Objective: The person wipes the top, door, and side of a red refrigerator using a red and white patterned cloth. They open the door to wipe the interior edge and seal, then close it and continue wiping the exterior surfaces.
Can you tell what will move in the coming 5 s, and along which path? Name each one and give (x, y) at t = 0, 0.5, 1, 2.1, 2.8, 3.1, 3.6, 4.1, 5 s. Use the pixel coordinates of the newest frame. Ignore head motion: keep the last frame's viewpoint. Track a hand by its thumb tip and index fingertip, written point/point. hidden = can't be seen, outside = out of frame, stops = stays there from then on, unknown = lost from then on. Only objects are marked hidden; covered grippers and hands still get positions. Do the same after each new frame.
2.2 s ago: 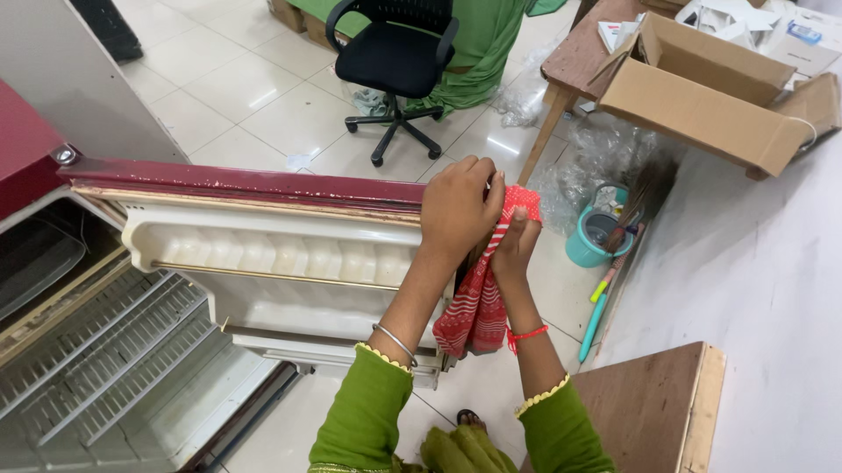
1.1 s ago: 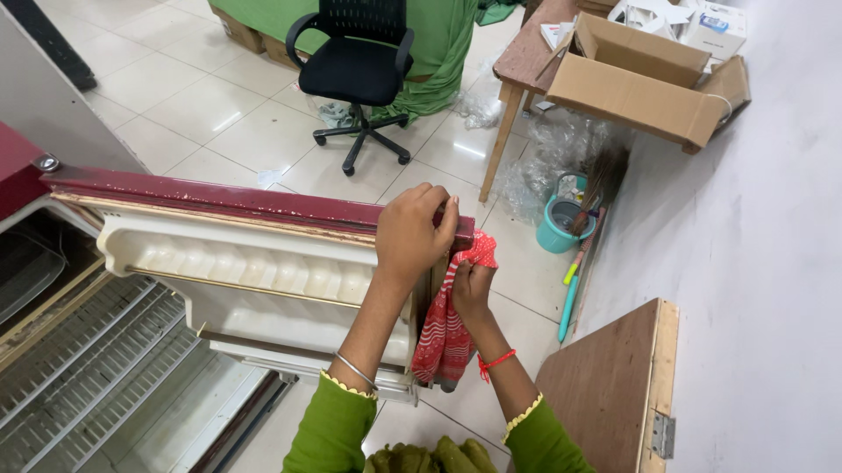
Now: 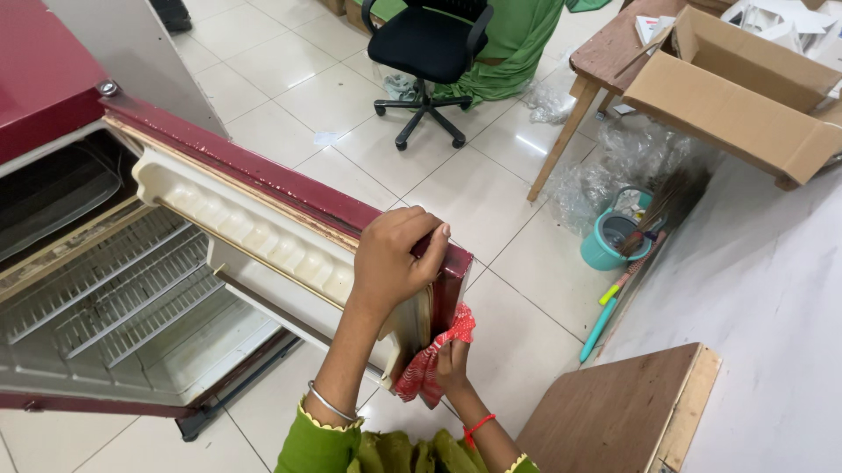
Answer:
red and white patterned cloth: (429, 361) (417, 391) (336, 469) outside (95, 398) (115, 360) (97, 362) (133, 333) (173, 210)
red refrigerator door: (283, 236) (245, 270) (135, 324) outside outside outside (37, 440) (27, 416) (46, 367)
left hand: (444, 227)/(438, 236) (378, 288)/(376, 292) (229, 402)/(236, 401) outside outside outside outside outside (42, 428)/outside
right hand: (445, 338)/(457, 305) (390, 408)/(396, 367) (323, 446)/(305, 423) outside (9, 338)/(21, 322) (29, 300)/(37, 295) outside/(22, 375) (62, 286)/(72, 280) (138, 155)/(132, 151)

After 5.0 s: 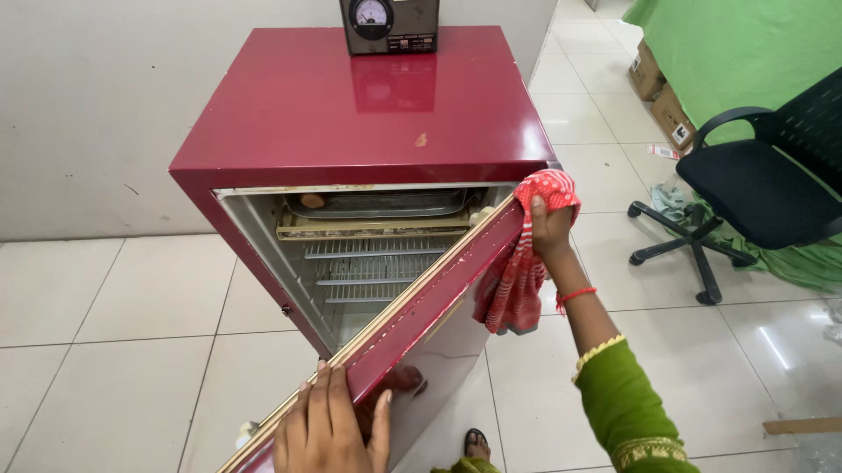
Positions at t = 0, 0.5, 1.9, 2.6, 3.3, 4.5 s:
red and white patterned cloth: (524, 250) (549, 287) (515, 260) (489, 267) (422, 262) (516, 247)
red refrigerator door: (408, 342) (386, 329) (325, 256) (320, 252) (352, 237) (379, 263)
left hand: (383, 390)/(333, 362) (486, 244)/(455, 224) (442, 217)/(433, 207) (441, 222)/(434, 205) (393, 234)/(385, 220) (463, 198)/(458, 200)
right hand: (536, 195)/(528, 187) (616, 273)/(594, 241) (521, 236)/(521, 231) (472, 253)/(478, 239) (399, 284)/(406, 293) (472, 233)/(474, 249)

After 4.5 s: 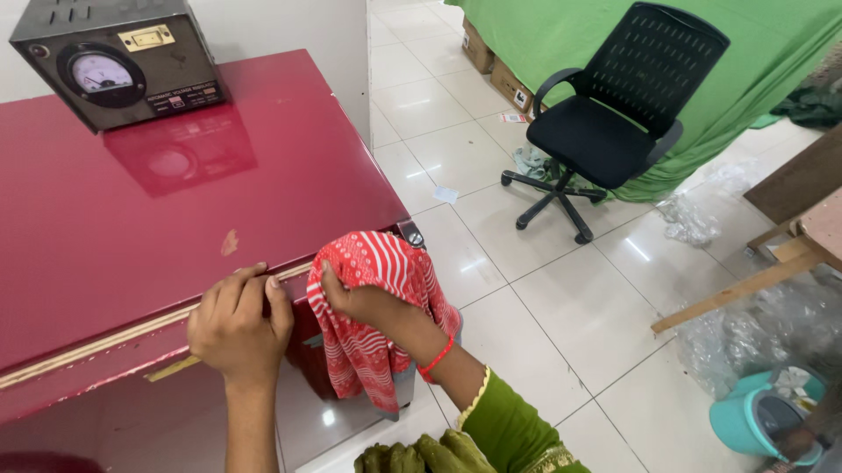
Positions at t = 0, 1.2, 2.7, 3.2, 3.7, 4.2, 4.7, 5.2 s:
red and white patterned cloth: (375, 289) (371, 312) (355, 317) (232, 372) (296, 370) (309, 341) (169, 397) (330, 359)
red refrigerator door: (171, 394) (154, 422) (185, 415) (170, 415) (147, 438) (179, 408) (179, 408) (153, 433)
left hand: (268, 272)/(266, 274) (268, 287)/(264, 285) (243, 305)/(231, 275) (41, 284)/outside (65, 315)/(52, 298) outside/(29, 305) (26, 306)/(51, 291) (70, 314)/(58, 304)
right hand: (317, 292)/(330, 304) (350, 268)/(329, 256) (318, 348)/(313, 322) (193, 366)/(191, 340) (291, 300)/(306, 290) (275, 340)/(255, 323) (167, 373)/(122, 364) (323, 286)/(334, 277)

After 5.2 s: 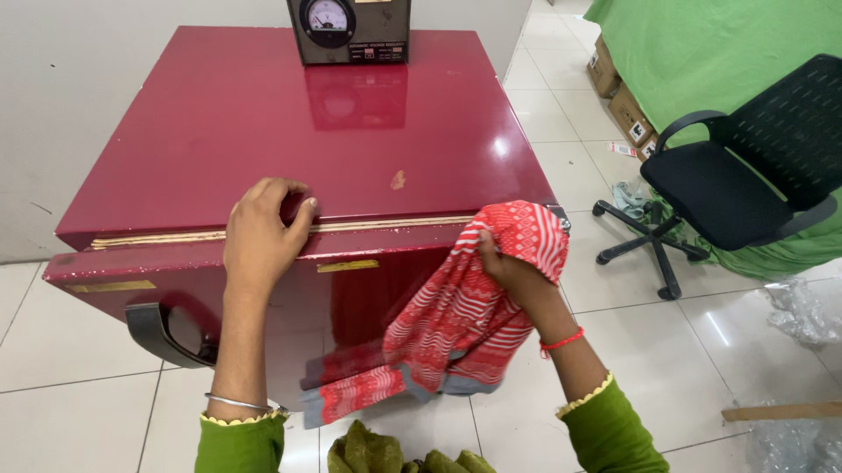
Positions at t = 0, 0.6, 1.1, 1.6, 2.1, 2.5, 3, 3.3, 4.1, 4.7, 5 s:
red and white patterned cloth: (467, 296) (411, 284) (237, 284) (182, 305) (178, 330) (200, 328) (213, 358) (212, 368) (205, 376) (227, 349) (280, 299)
red refrigerator door: (316, 315) (314, 301) (322, 277) (299, 280) stops
left hand: (309, 199)/(299, 191) (274, 256)/(268, 233) (142, 276)/(122, 251) (61, 309)/(41, 293) (35, 302)/(20, 283) (40, 260)/(50, 249) (86, 208)/(93, 211) (89, 208)/(93, 210) (87, 213)/(88, 216) (90, 220)/(92, 221) (71, 223)/(88, 229)
right hand: (479, 231)/(484, 228) (349, 260)/(363, 266) (184, 289)/(190, 275) (151, 342)/(147, 341) (144, 322)/(140, 309) (187, 302)/(174, 290) (246, 328)/(237, 325) (234, 332)/(230, 326) (199, 353)/(208, 336) (252, 301)/(256, 287) (306, 247)/(291, 234)

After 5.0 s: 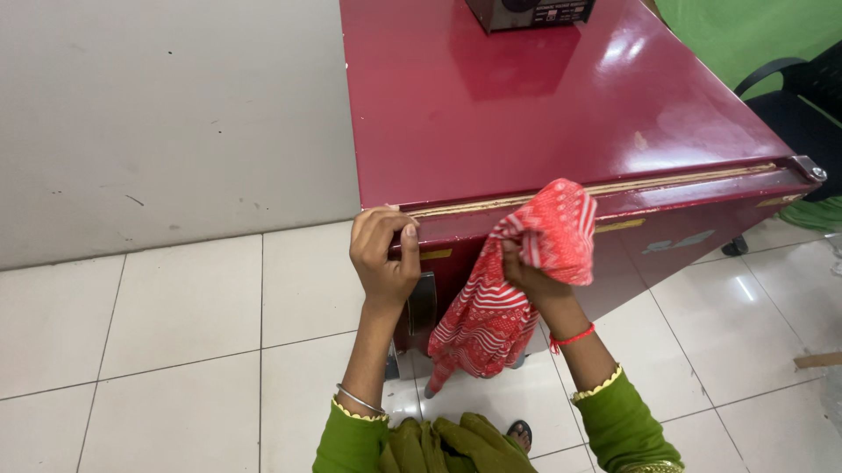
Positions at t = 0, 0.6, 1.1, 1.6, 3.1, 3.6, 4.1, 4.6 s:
red and white patterned cloth: (507, 282) (469, 335) (434, 271) (417, 301) (553, 293) (501, 298) (634, 260) (704, 253)
red refrigerator door: (579, 263) (577, 268) (575, 256) (581, 260) (582, 244) (592, 243) (562, 269) (536, 278)
left hand: (410, 222)/(412, 227) (401, 227)/(411, 238) (370, 233)/(393, 215) (348, 256)/(376, 222) (414, 259)/(390, 232) (411, 253)/(382, 228) (588, 229)/(569, 211) (608, 210)/(587, 224)
right hand: (525, 231)/(516, 219) (442, 335)/(439, 329) (390, 271)/(391, 241) (415, 342)/(402, 332) (629, 243)/(604, 269) (438, 296)/(443, 287) (646, 237)/(642, 220) (747, 228)/(747, 214)

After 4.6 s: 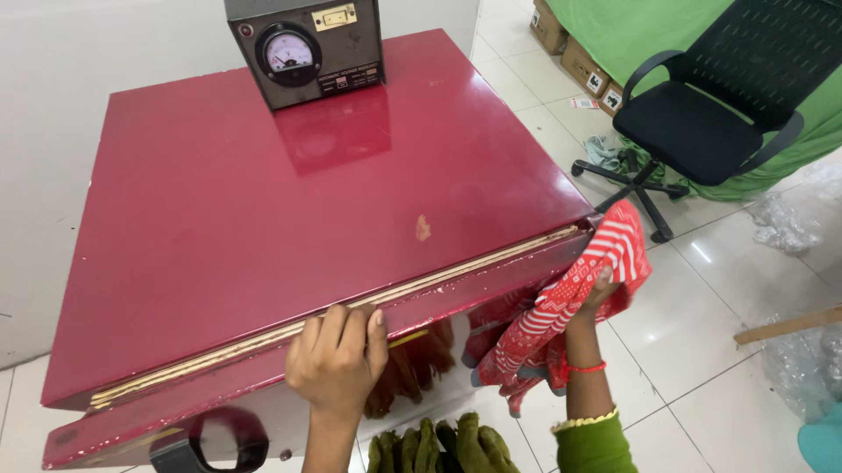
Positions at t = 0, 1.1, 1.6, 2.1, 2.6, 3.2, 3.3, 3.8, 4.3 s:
red and white patterned cloth: (566, 296) (542, 286) (512, 345) (506, 301) (539, 283) (614, 231) (615, 224) (548, 229) (508, 141)
red refrigerator door: (335, 381) (377, 393) (374, 388) (357, 383) (384, 363) (517, 311) (521, 302) (509, 293) (464, 315)
left hand: (374, 302)/(362, 318) (362, 298)/(357, 318) (367, 294)/(359, 312) (367, 294)/(356, 307) (348, 288)/(344, 304) (572, 226)/(541, 236) (582, 224)/(555, 228) (585, 223)/(563, 219) (572, 233)/(554, 229)
right hand: (600, 265)/(603, 247) (541, 277)/(536, 268) (473, 336)/(468, 314) (469, 285)/(471, 265) (510, 293)/(510, 254) (609, 268)/(596, 262) (596, 245)/(584, 244) (541, 185)/(525, 191) (493, 118)/(487, 116)

